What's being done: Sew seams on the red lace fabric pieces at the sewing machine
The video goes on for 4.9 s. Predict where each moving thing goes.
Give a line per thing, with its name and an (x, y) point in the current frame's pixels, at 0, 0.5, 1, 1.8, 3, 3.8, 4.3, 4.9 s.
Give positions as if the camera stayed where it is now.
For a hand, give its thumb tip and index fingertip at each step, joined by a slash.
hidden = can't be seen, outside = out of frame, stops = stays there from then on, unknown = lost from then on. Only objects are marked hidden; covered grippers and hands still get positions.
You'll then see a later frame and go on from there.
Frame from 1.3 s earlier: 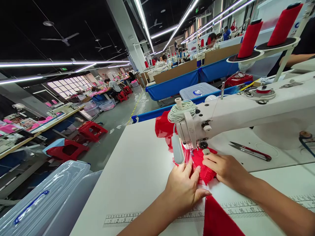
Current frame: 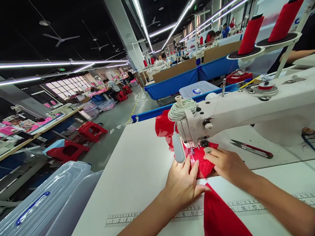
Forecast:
red lace fabric piece: (205, 168) (204, 168) (207, 183) (207, 183) (208, 182) (206, 180) (203, 168) (203, 167)
left hand: (214, 190)/(197, 162) (205, 180)/(196, 159) (192, 164)/(196, 170) (195, 161)/(198, 165) (196, 161)/(198, 160) (195, 166)/(198, 168) (212, 188)/(200, 173) (215, 188)/(201, 169)
right hand: (216, 161)/(208, 162) (215, 160)/(205, 158) (209, 163)/(199, 162) (204, 160)/(199, 158) (204, 160)/(200, 162) (215, 160)/(208, 164) stops

